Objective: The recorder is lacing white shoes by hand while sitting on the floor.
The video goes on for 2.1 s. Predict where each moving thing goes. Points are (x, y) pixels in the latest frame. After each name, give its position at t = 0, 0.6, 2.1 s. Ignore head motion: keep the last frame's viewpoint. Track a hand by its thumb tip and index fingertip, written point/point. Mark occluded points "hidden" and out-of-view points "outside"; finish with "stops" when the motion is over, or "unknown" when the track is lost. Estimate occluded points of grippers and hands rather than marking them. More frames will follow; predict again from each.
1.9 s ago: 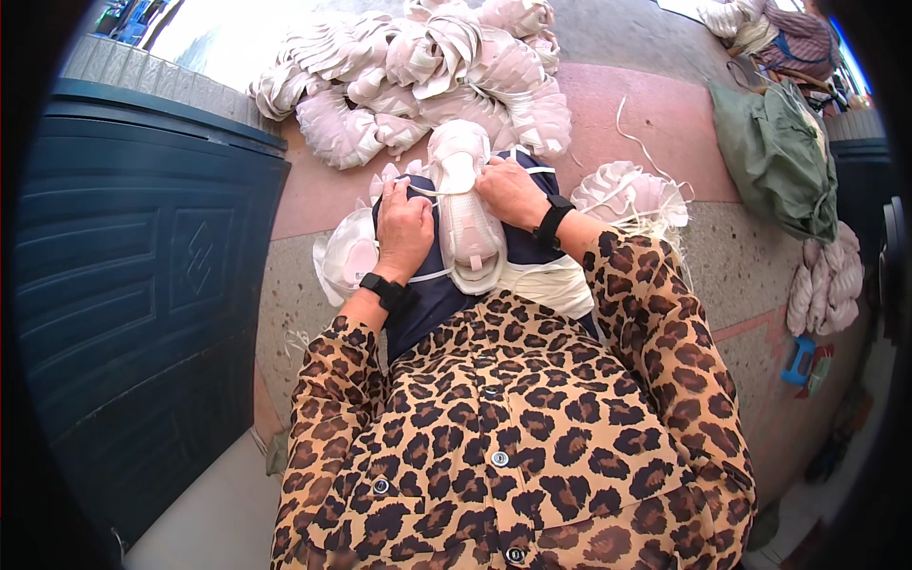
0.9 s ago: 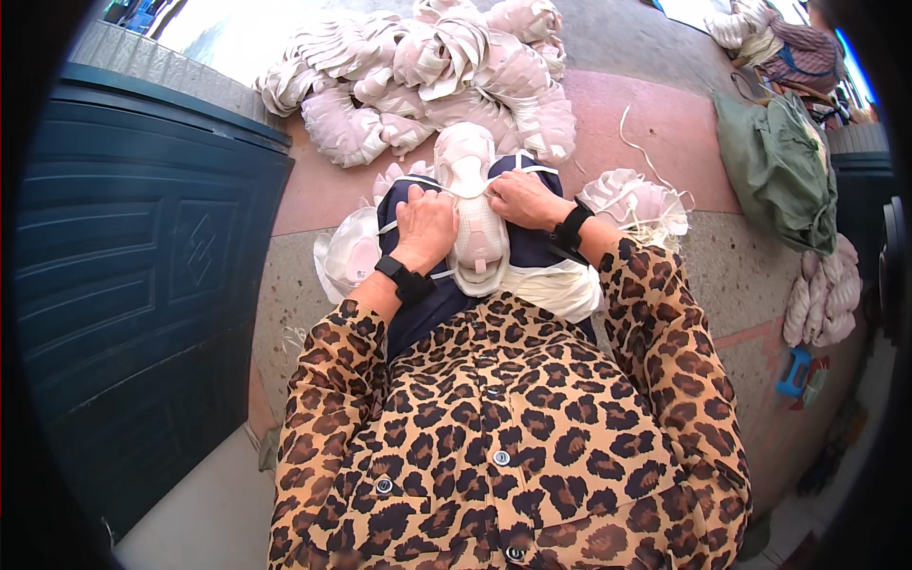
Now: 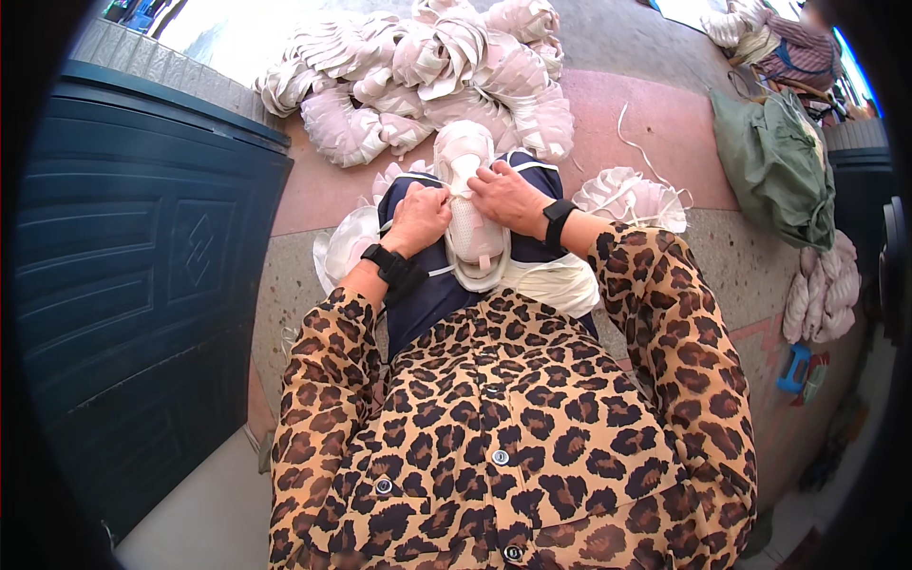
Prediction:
left hand: (448, 206)/(445, 204) (447, 206)/(444, 205) (478, 202)/(474, 196)
right hand: (487, 205)/(487, 201) (466, 204)/(472, 203) (481, 193)/(472, 190)

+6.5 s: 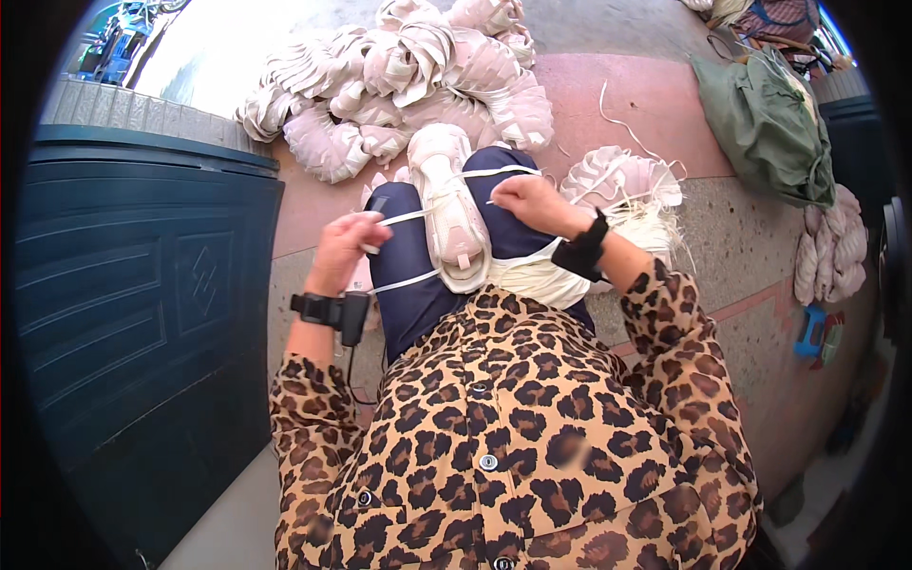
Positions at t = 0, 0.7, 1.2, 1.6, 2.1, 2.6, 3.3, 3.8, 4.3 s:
white shoelace: (443, 197) (444, 199) (445, 197) (444, 195) (448, 197) (453, 187) (457, 182) (446, 178) (495, 182)
left hand: (367, 221)/(379, 219) (415, 217)/(415, 219) (419, 211)/(419, 215) (432, 212)/(418, 213) (433, 222)/(430, 214) (442, 192)/(432, 193) (453, 187)/(450, 184) (444, 174)/(443, 164) (433, 181)/(433, 170)
right hand: (497, 200)/(498, 199) (474, 195)/(477, 199) (477, 200)/(475, 203) (469, 199)/(482, 195) (491, 207)/(491, 202) (477, 193)/(479, 195) (478, 202)/(483, 203) (464, 209)/(464, 206) (795, 51)/(793, 57)

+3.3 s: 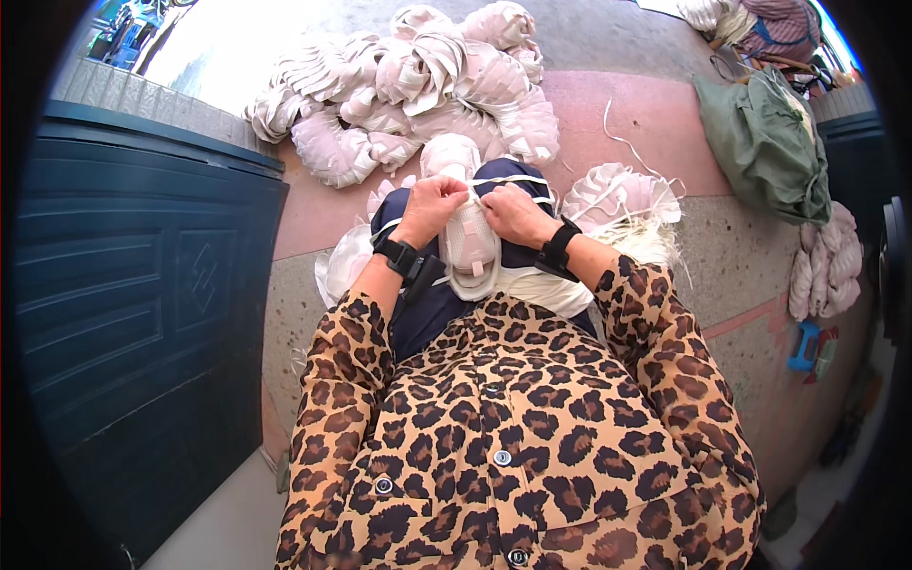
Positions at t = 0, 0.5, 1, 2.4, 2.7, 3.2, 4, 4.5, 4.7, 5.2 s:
white shoelace: (469, 191) (460, 187) (513, 192) (517, 182) (462, 200) (456, 207) (457, 210) (457, 208) (457, 211) (466, 207)
left hand: (465, 196)/(463, 193) (458, 183)/(456, 173) (445, 189)/(446, 179) (483, 218)/(486, 213) (313, 173)/(318, 189) (366, 210)/(378, 215) (431, 229)/(431, 234) (445, 225)/(431, 227) (446, 239)/(434, 236) (450, 225)/(449, 223)
right hand: (488, 212)/(492, 213) (476, 218)/(476, 215) (794, 77)/(793, 83) unknown

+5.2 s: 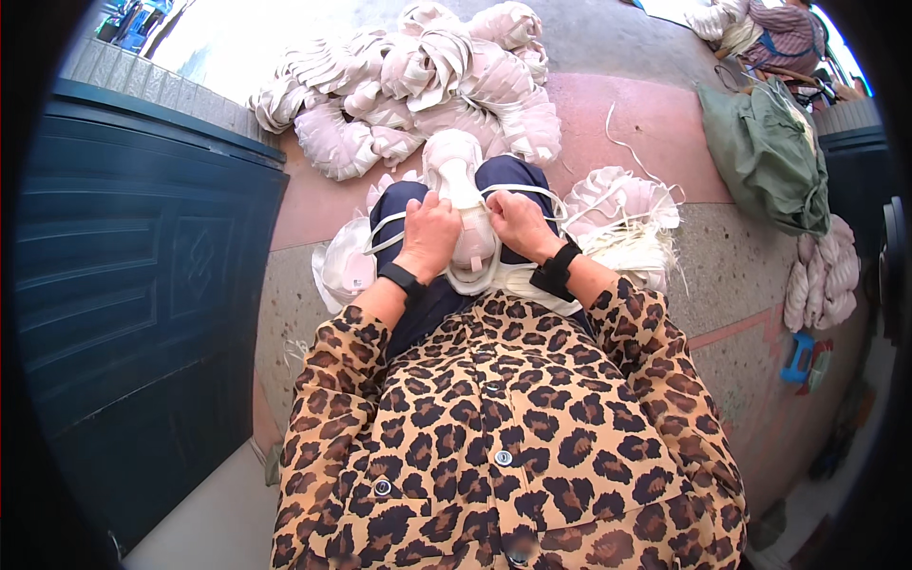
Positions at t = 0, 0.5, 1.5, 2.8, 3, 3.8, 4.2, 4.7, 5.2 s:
left hand: (451, 219)/(449, 218) (451, 215)/(450, 213) (463, 225)/(459, 226) (490, 168)/(481, 183) (468, 160)/(464, 176) (436, 214)/(435, 189) (442, 227)/(443, 192) (370, 219)/(371, 219) (445, 205)/(447, 202)
right hand: (496, 211)/(493, 214) (487, 213)/(485, 213) (486, 224)/(477, 204) (491, 214)/(486, 214) (485, 217)/(484, 220) (470, 211)/(466, 208) (467, 220)/(473, 219) (522, 168)/(511, 175) (580, 163)/(565, 165)

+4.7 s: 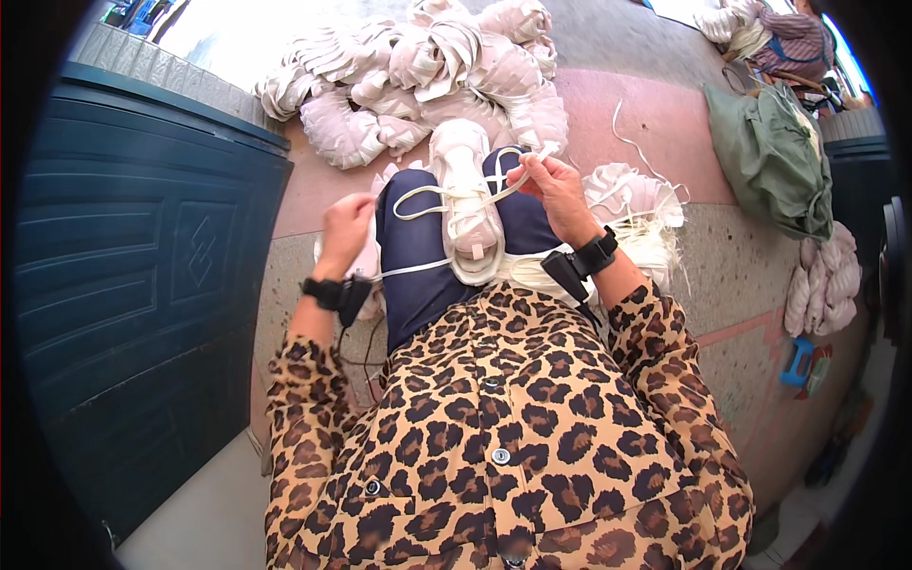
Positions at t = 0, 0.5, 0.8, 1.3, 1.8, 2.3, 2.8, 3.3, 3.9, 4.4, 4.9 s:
white shoelace: (465, 199) (487, 201) (509, 203) (506, 205) (483, 206) (477, 207) (460, 217) (442, 215) (463, 213) stops
left hand: (376, 206)/(376, 206) (451, 193)/(454, 190) (446, 192)/(453, 182) (446, 199)/(446, 192) (454, 229)/(451, 217) (458, 233)/(469, 227) (378, 262)/(380, 275) (188, 238)/(200, 239) (399, 226)/(403, 225) (442, 220)/(438, 221) (457, 230)/(443, 231)
right hand: (531, 158)/(518, 165) (588, 156)/(573, 157) (705, 177)/(694, 170) (747, 199)/(740, 193) (533, 176)/(531, 168) (495, 173)/(494, 173) (519, 163)/(522, 166) (511, 186)/(522, 198) (509, 220)/(507, 215) (507, 223)/(507, 225) (507, 215)/(508, 216)

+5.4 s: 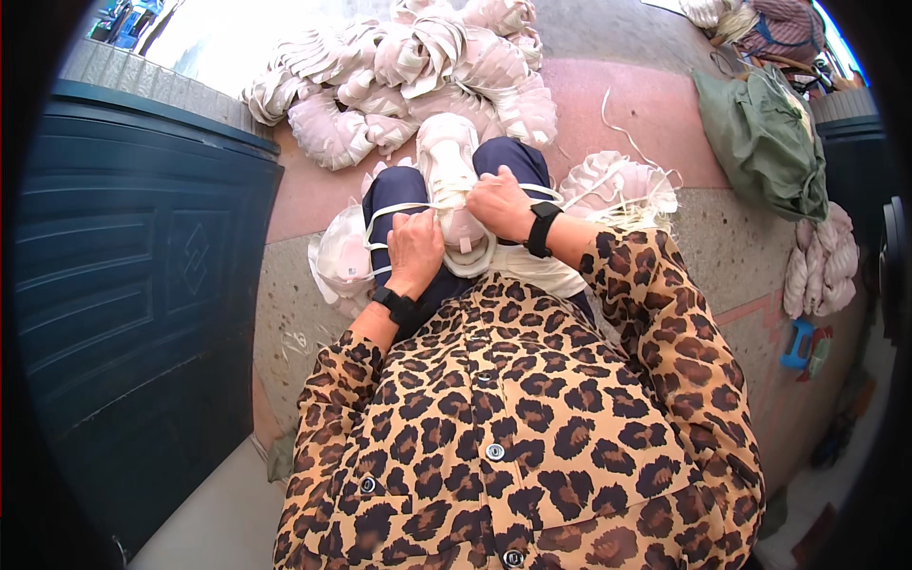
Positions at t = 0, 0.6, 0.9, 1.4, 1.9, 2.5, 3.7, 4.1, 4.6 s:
white shoelace: (452, 199) (476, 196) (475, 188) (481, 182) (529, 178) (458, 203) (448, 204) (468, 182) (457, 179)
left hand: (436, 225)/(433, 215) (465, 208)/(461, 200) (468, 186)/(460, 187) (488, 168)/(481, 162) (447, 198)/(442, 197) (420, 233)/(420, 222) (411, 207)/(410, 205) (430, 208)/(426, 204) (493, 216)/(502, 216)
right hand: (484, 213)/(487, 212) (500, 208)/(502, 206) (493, 211)/(488, 204) (511, 161)/(509, 159) (722, 90)/(706, 81) (477, 232)/(482, 237) (450, 226)/(455, 223) (577, 111)/(594, 143) (547, 84)/(539, 115)

